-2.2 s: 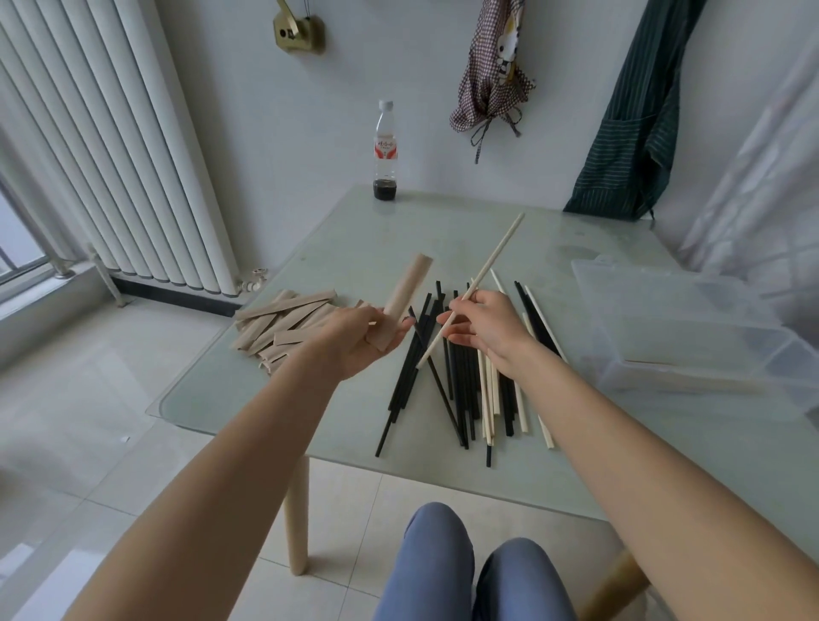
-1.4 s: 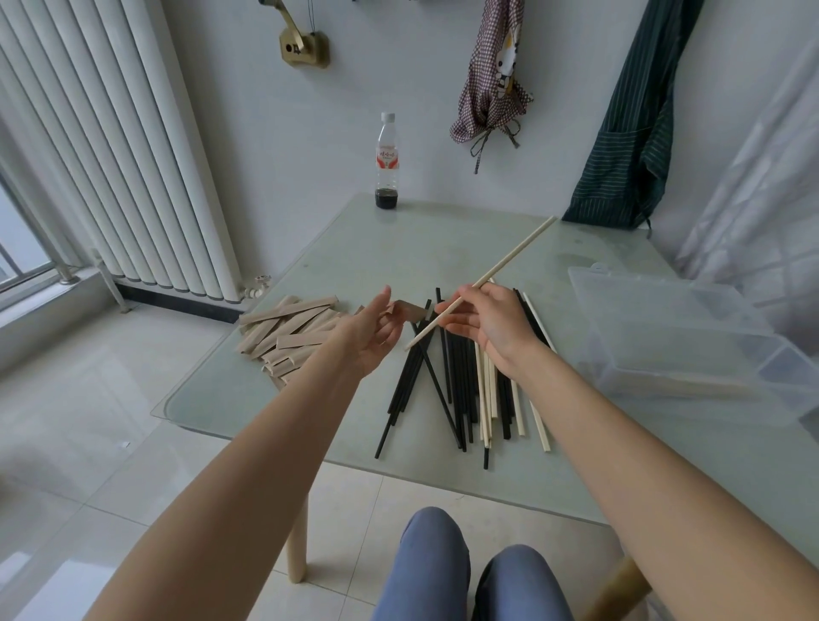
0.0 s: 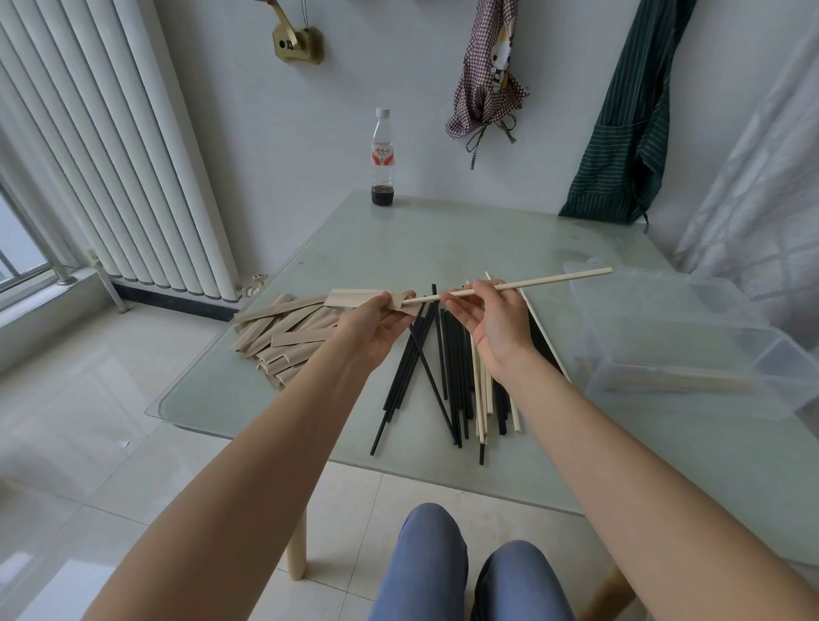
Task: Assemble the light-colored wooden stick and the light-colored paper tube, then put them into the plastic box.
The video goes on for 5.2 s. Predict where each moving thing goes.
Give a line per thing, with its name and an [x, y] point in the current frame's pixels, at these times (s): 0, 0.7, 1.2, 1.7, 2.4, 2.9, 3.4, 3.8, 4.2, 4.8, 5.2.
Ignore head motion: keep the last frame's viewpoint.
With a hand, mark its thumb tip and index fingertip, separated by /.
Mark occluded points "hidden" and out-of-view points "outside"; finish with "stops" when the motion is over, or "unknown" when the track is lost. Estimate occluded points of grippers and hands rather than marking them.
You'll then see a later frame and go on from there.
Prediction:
light brown paper sleeve: [369, 301] [350, 278] [347, 281] [364, 279] [366, 293] [341, 299] [315, 316] [321, 328] [329, 317] [332, 304] [330, 301]
light wooden chopstick: [507, 286] [476, 308] [435, 305] [422, 307] [420, 311] [400, 313] [378, 315] [382, 325] [392, 319] [396, 320] [395, 308]
light wooden chopstick: hidden hidden hidden hidden hidden [478, 376] [464, 340] [486, 294] [477, 295] [465, 308] [439, 304]
left hand: [391, 299]/[394, 299] [389, 283]/[397, 282] [384, 285]/[393, 287] [399, 286]/[409, 287] [411, 297]/[416, 299] [389, 302]/[388, 303] [359, 306]/[359, 309] [364, 318]/[366, 315] [376, 312]/[381, 310] [369, 302]/[386, 301] [366, 295]/[383, 293]
right hand: [470, 282]/[469, 286] [437, 299]/[438, 298] [444, 302]/[443, 301] [448, 315]/[448, 329] [481, 293]/[473, 310] [474, 359]/[481, 356] [471, 318]/[463, 331] [484, 291]/[469, 299] [466, 295]/[461, 293] [460, 311]/[450, 315] [457, 299]/[451, 308]

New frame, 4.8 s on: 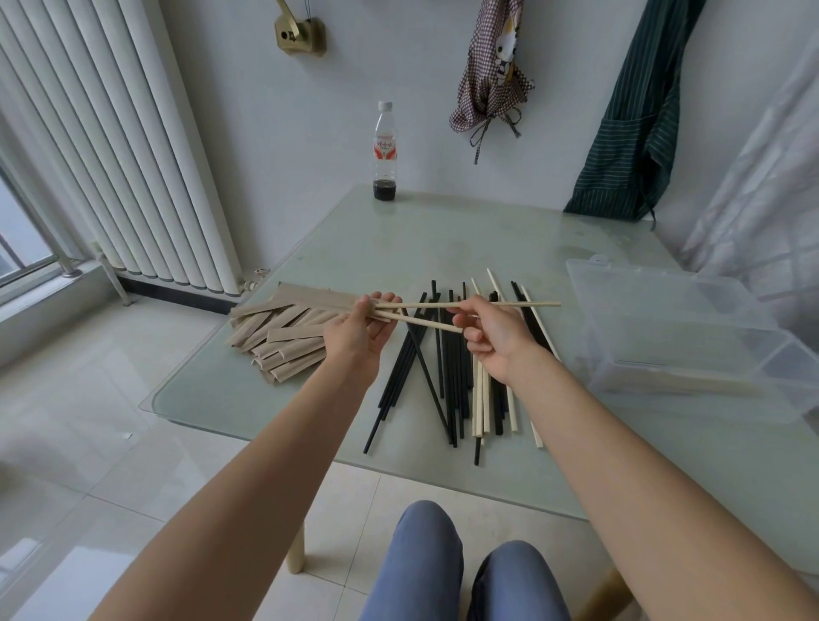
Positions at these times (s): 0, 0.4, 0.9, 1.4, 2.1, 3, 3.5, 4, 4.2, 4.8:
light brown paper sleeve: [326, 300] [324, 296] [337, 296] [358, 283] [540, 282] [655, 365] [690, 375] hidden hidden hidden
light wooden chopstick: [393, 316] [392, 304] [407, 304] [424, 295] [588, 303] [670, 367] hidden hidden hidden hidden
light wooden chopstick: [463, 305] [437, 301] [421, 299] [426, 291] [591, 299] [672, 365] hidden hidden hidden hidden
light brown paper sleeve: [301, 333] [301, 333] [301, 333] [301, 333] [301, 333] [301, 333] [301, 333] [301, 333] [301, 333] [332, 322]
light wooden chopstick: hidden hidden hidden hidden hidden [506, 330] [506, 330] [485, 336] [463, 329] [453, 270]
left hand: [365, 298]/[382, 297] [362, 291]/[379, 289] [379, 287]/[397, 287] [399, 278]/[419, 276] [552, 272]/[541, 275] [628, 347]/[627, 333] [487, 318]/[489, 305] [447, 364]/[417, 333] [395, 323]/[389, 309] [370, 314]/[370, 296]
right hand: [457, 308]/[447, 312] [454, 296]/[449, 305] [486, 299]/[490, 298] [494, 283]/[480, 297] [634, 311]/[625, 308] [706, 362]/[692, 357] [560, 314]/[539, 308] [501, 349]/[497, 345] [473, 344]/[476, 353] [429, 312]/[426, 309]

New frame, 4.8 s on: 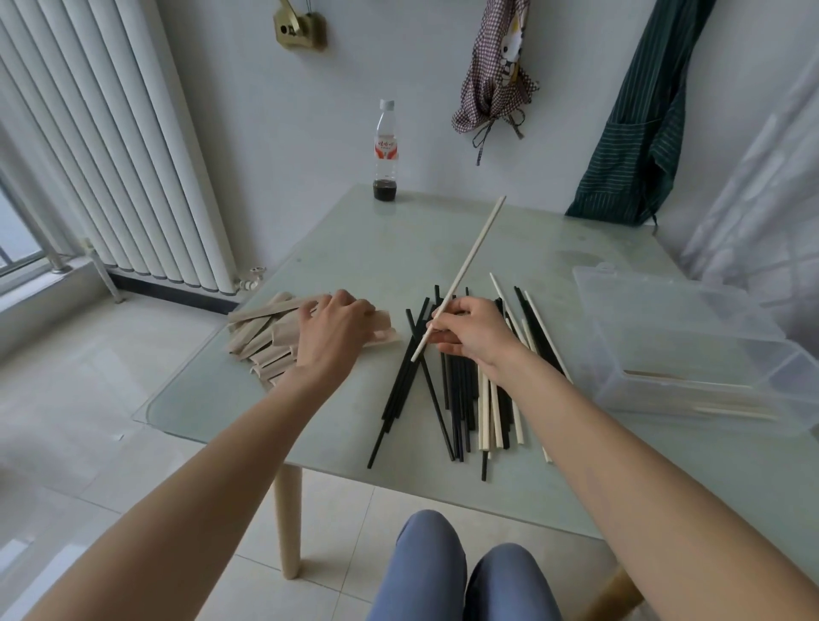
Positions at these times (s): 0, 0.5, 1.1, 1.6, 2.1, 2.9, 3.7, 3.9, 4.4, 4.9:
light brown paper sleeve: [333, 328] [390, 349] [407, 360] [413, 357] [412, 357] [404, 360] [395, 359] [379, 354] [350, 345] [358, 342]
light wooden chopstick: [459, 278] [518, 253] [515, 253] [503, 278] [490, 293] [447, 315] [430, 315] [413, 309] [396, 308] [413, 311]
light wooden chopstick: hidden hidden hidden hidden hidden hidden [489, 386] [488, 361] [486, 338] [507, 326]
left hand: [373, 321]/[373, 302] [421, 312]/[432, 321] [443, 317]/[458, 336] [454, 320]/[464, 340] [453, 319]/[460, 334] [439, 320]/[447, 333] [431, 325]/[433, 336] [413, 314]/[415, 320] [397, 312]/[398, 317] [412, 322]/[414, 322]
right hand: [434, 320]/[432, 318] [473, 281]/[475, 280] [458, 306]/[454, 301] [473, 281]/[486, 291] [476, 286]/[468, 292] [492, 299]/[479, 315] [487, 356]/[487, 364] [479, 336]/[474, 337] [469, 325]/[460, 339] [483, 310]/[474, 327]

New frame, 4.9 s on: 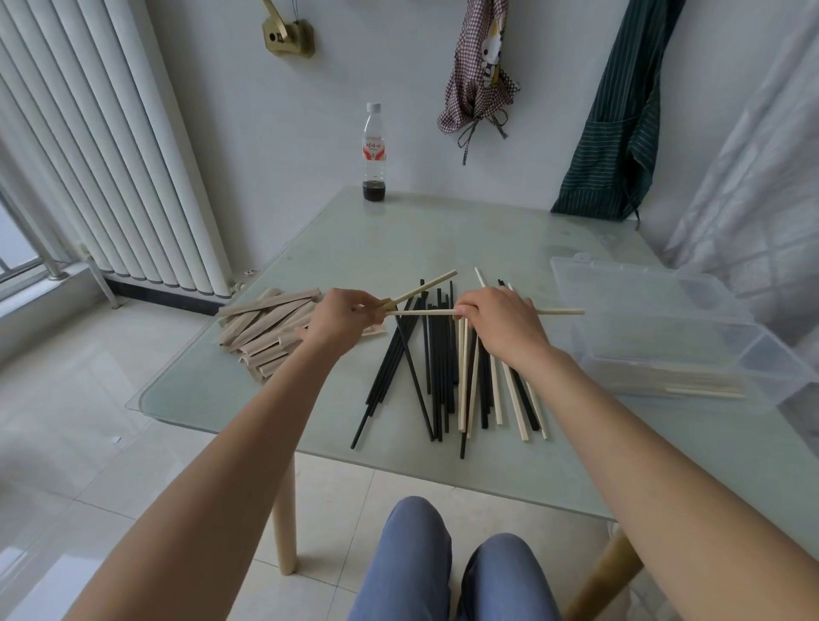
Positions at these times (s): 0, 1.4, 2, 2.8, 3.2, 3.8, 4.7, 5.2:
light brown paper sleeve: [343, 332] [341, 327] [341, 330] [358, 334] [373, 332] [387, 328] [621, 315] [635, 356]
light wooden chopstick: [394, 301] [401, 310] [401, 313] [410, 304] [431, 308] [444, 300] [661, 314] [673, 359]
light wooden chopstick: [484, 312] [483, 310] [482, 302] [459, 293] [460, 304] [448, 304] [664, 319] [675, 363]
left hand: [393, 310]/[395, 311] [386, 312]/[397, 314] [388, 314]/[393, 315] [397, 307]/[400, 309] [415, 311]/[419, 313] [429, 305]/[431, 306] [648, 332]/[652, 306] [675, 344]/[669, 325]
right hand: [460, 298]/[453, 315] [459, 300]/[453, 296] [457, 301]/[450, 294] [465, 289]/[475, 298] [451, 297]/[455, 299] [478, 291]/[481, 289] [696, 313]/[683, 313] [681, 343]/[674, 344]

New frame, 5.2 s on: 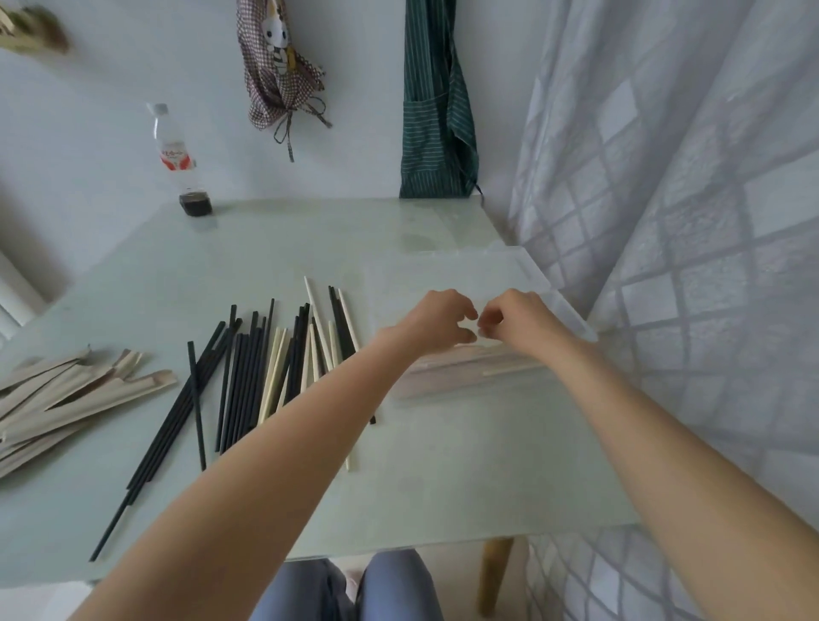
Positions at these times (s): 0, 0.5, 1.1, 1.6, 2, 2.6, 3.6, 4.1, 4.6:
light brown paper sleeve: [90, 406] [90, 406] [90, 406] [107, 405] [119, 382] [112, 392] [138, 389] stops
light wooden chopstick: hidden hidden [275, 407] [248, 394] [207, 374] [247, 353] [215, 374] [185, 372] [177, 374]
left hand: [473, 332]/[473, 311] [273, 317]/[282, 306] [236, 423]/[218, 366] [151, 376]/[150, 353] [130, 365]/[135, 349] [116, 402]/[127, 379] [159, 385]/[166, 377] [163, 372]/[168, 371] [152, 378]/[156, 375]
right hand: [484, 328]/[481, 329] [313, 331]/[305, 333] [269, 377]/[273, 376] [241, 359]/[243, 372] [179, 349]/[178, 356] [213, 364]/[209, 362] [191, 382]/[197, 378] [180, 375]/[195, 371] [218, 362]/[223, 340]

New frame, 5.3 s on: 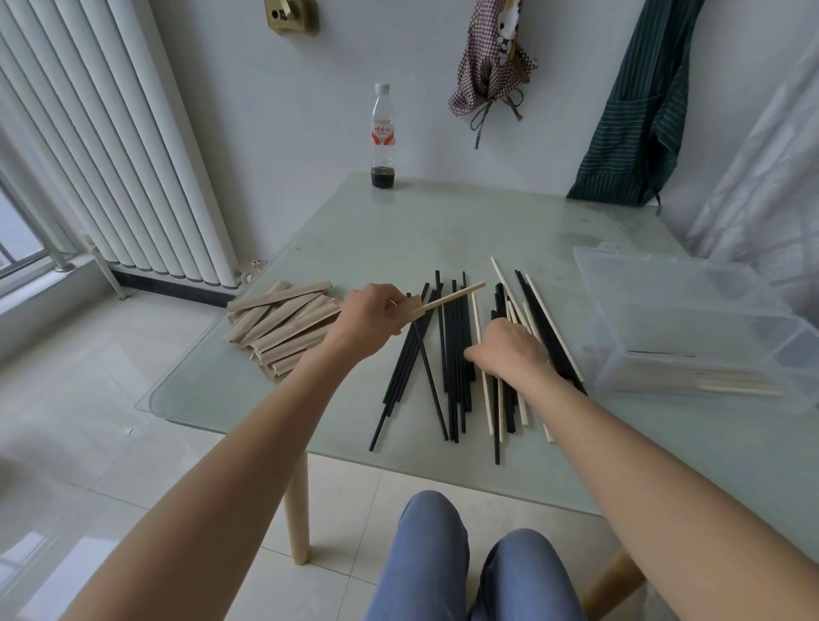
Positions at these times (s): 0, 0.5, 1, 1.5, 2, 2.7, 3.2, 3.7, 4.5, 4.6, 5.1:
light brown paper sleeve: [371, 324] [369, 331] [370, 335] [377, 332] [370, 331] [379, 321] [394, 308] [440, 294] [638, 290] [652, 302] [652, 350]
light wooden chopstick: [422, 309] [417, 314] [418, 319] [423, 316] [420, 320] [437, 317] [459, 307] [508, 301] [702, 299] [715, 316] [705, 356]
light wooden chopstick: [482, 362] [487, 272] [512, 266] [497, 274] [481, 304] [450, 312] [473, 303] [534, 297] [743, 290] [755, 307] [738, 349]
left hand: [414, 302]/[408, 309] [392, 317]/[401, 319] [402, 317]/[407, 325] [423, 315]/[423, 320] [419, 319]/[421, 320] [428, 315]/[429, 316] [444, 307]/[447, 302] [492, 292]/[498, 292] [687, 303]/[698, 287] [696, 314]/[709, 306] [656, 338]/[666, 324]
right hand: [473, 350]/[489, 355] [475, 286]/[470, 287] [492, 271]/[486, 270] [471, 281]/[466, 285] [461, 290]/[462, 286] [474, 296]/[474, 298] [505, 286]/[503, 290] [552, 285]/[544, 281] [733, 299]/[716, 295] [741, 320]/[722, 322] [736, 358]/[717, 351]

